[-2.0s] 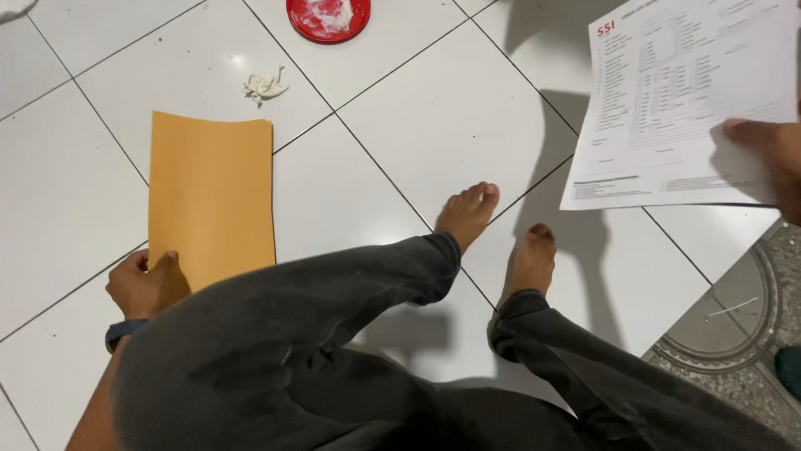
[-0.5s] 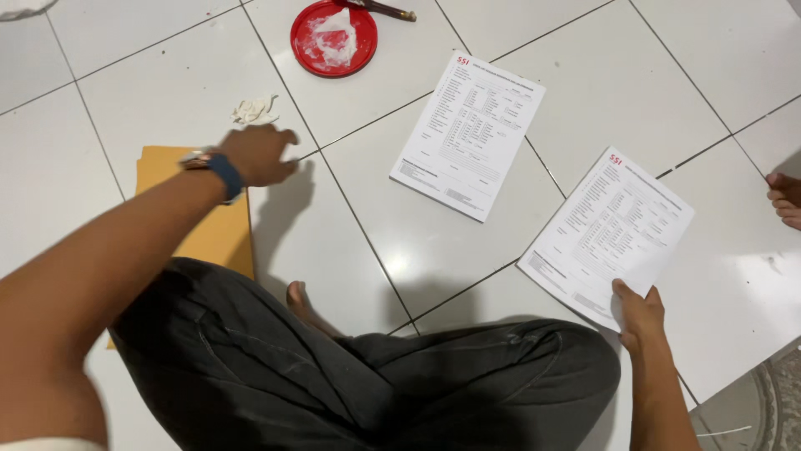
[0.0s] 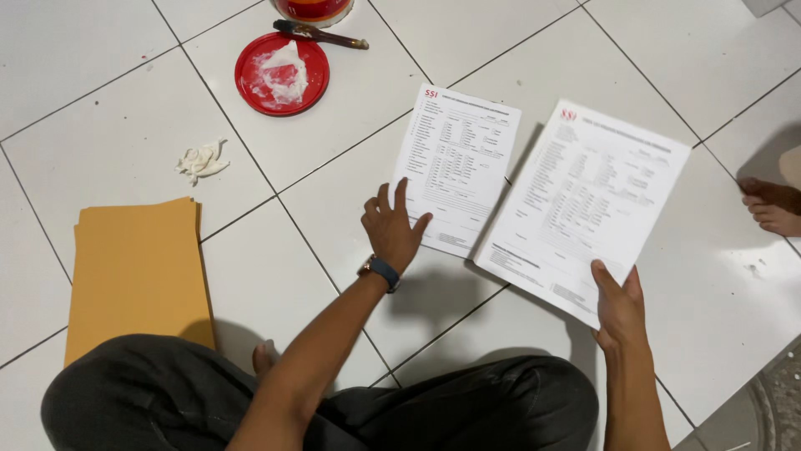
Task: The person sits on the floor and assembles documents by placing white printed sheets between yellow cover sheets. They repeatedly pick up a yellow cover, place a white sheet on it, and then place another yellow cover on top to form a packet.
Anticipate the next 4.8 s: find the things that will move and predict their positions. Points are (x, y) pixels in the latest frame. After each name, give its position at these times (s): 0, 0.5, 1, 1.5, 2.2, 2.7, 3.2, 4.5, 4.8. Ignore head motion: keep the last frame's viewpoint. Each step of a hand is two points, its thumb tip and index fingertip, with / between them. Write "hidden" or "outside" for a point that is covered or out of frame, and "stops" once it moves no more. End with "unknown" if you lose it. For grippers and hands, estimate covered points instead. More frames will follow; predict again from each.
yellow cover sheet: (138, 278) (138, 278) (138, 278) (112, 304) (106, 302) (94, 300) (90, 296) (415, 212) (416, 212)
white printed form pad with brown back: (583, 210) (546, 229) (571, 246) (577, 253) stops
white printed form pad with brown back: (453, 170) (505, 144) (536, 179) stops
left hand: (429, 216)/(403, 180) (475, 284)/(485, 235) (187, 191)/(181, 148) (76, 370)/(43, 363) (51, 373)/(50, 368) (16, 363)/(22, 357) (22, 205)/(40, 186) (382, 245)/(382, 216) (384, 247)/(382, 216)
right hand: (594, 260)/(605, 246) (563, 270)/(579, 266) (584, 297)/(626, 299) (509, 280)/(546, 251) (524, 251)/(573, 250) (528, 259)/(571, 249) (511, 254)/(548, 238) (438, 250)/(450, 226) (437, 249)/(451, 227)

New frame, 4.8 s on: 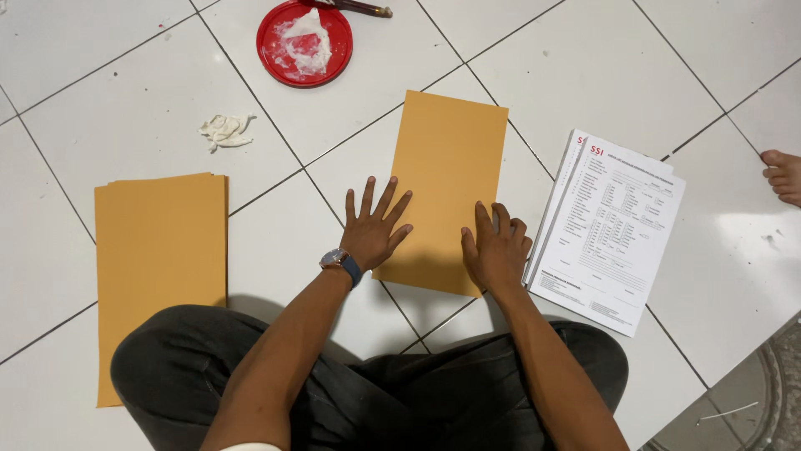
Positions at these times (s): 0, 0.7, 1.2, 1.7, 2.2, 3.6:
yellow cover sheet: (443, 192) (442, 193) (448, 188) (429, 174) (281, 146) (154, 266)
left hand: (411, 226)/(409, 195) (412, 231)/(408, 195) (411, 229)/(406, 189) (394, 227)/(357, 181) (221, 173)/(213, 169) (143, 338)/(105, 347)
right hand: (466, 230)/(480, 207) (492, 216)/(514, 194) (621, 260)/(679, 279) (615, 259)/(674, 280) (617, 265)/(675, 290) (596, 258)/(634, 280)

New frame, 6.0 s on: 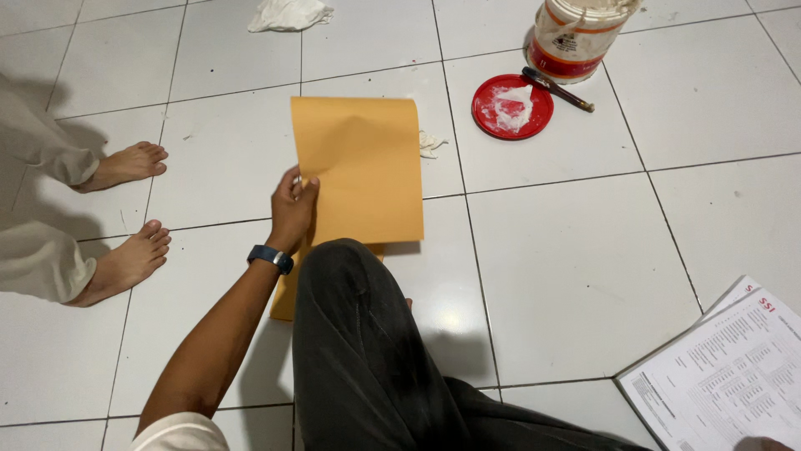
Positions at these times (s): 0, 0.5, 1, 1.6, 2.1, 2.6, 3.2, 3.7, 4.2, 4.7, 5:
yellow cover sheet: (360, 172) (382, 202) (547, 167) (567, 259) (637, 211) (639, 212) (565, 217) (623, 207) stops
white printed form pad with brown back: (730, 376) (730, 376) outside (774, 299) (599, 272) (599, 275) (609, 272) (586, 273) (591, 270) (592, 263) (585, 267)
left hand: (316, 182)/(302, 171) (339, 215)/(334, 198) (493, 167)/(503, 143) (517, 266)/(524, 249) (521, 261)/(522, 259) (518, 260)/(522, 257) stops

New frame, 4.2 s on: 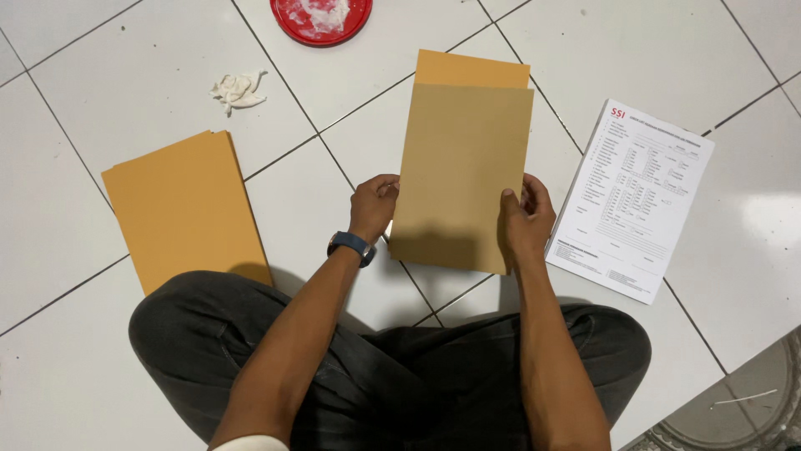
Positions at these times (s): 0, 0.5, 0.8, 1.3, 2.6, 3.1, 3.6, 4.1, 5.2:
white printed form pad with brown back: (462, 178) (465, 162) (461, 169) (465, 170) (454, 169) (454, 171) (453, 171) (451, 168) (464, 172)
left hand: (396, 187)/(402, 180) (397, 186)/(401, 181) (395, 188)/(399, 181) (396, 191)/(402, 183) (398, 185)/(400, 184) (398, 185)/(400, 184) (399, 190)/(397, 189) (386, 183)/(392, 183) (397, 167)/(399, 156)
right hand: (502, 193)/(516, 176) (507, 184)/(522, 166) (503, 183)/(517, 164) (503, 187)/(518, 170) (502, 189)/(520, 174) (498, 189)/(516, 173) (501, 192)/(517, 179) (509, 202)/(516, 193) (525, 195)/(530, 185)

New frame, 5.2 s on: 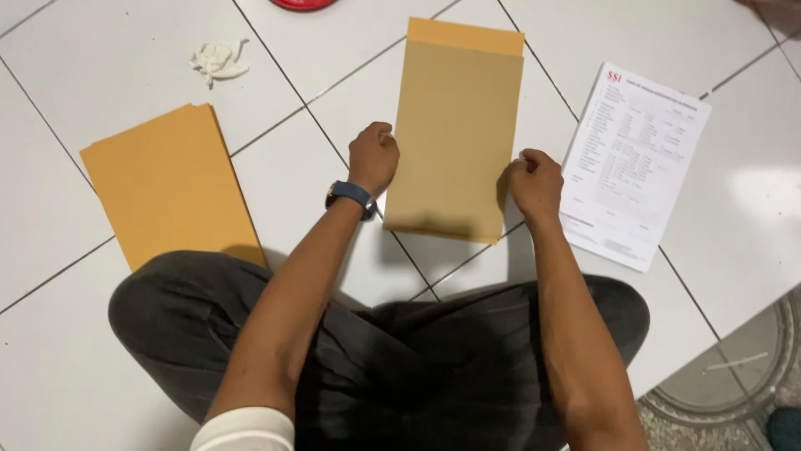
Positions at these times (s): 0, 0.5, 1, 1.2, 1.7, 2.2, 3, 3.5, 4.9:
yellow cover sheet: (170, 194) (170, 194) (170, 194) (170, 194) (170, 194) (170, 194) (154, 134) (464, 125) (460, 131)
white printed form pad with brown back: (454, 139) (452, 139) (450, 138) (450, 138) (446, 139) (438, 145) (438, 145) hidden hidden
left hand: (386, 137)/(388, 127) (389, 74)/(389, 61) (397, 87)/(400, 68) (406, 90)/(405, 61) (406, 102)/(409, 76) (174, 188)/(109, 172) (111, 115)/(123, 96) (398, 107)/(400, 101) (401, 134)/(393, 114)
right hand: (518, 163)/(522, 154) (525, 92)/(528, 88) (519, 96)/(513, 88) (501, 95)/(516, 86) (499, 93)/(509, 73) (501, 147)/(524, 122) (400, 185)/(411, 155) (521, 145)/(523, 148) (505, 152)/(512, 144)

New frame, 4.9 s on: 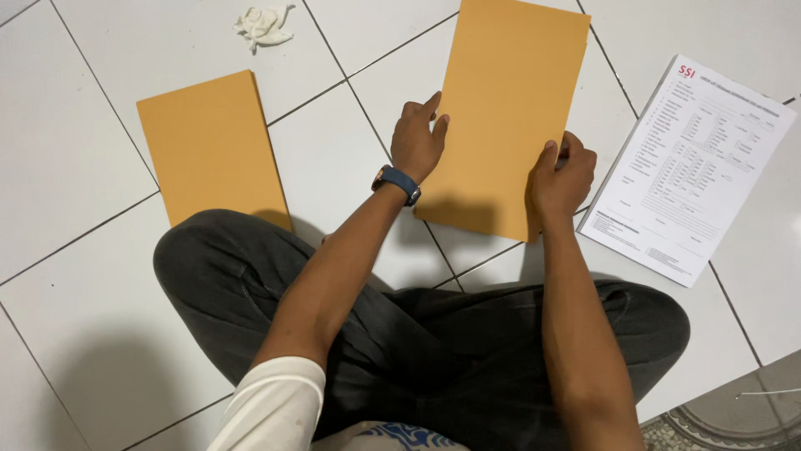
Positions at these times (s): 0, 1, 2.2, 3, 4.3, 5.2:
left hand: (442, 118)/(435, 96) (442, 127)/(435, 98) (441, 123)/(432, 99) (421, 139)/(419, 153) (425, 152)/(414, 138) (426, 138)/(407, 124)
right hand: (551, 146)/(560, 138) (546, 165)/(551, 153) (552, 164)/(547, 161) (564, 181)/(553, 177) (558, 183)/(559, 181) (714, 201)/(732, 213)

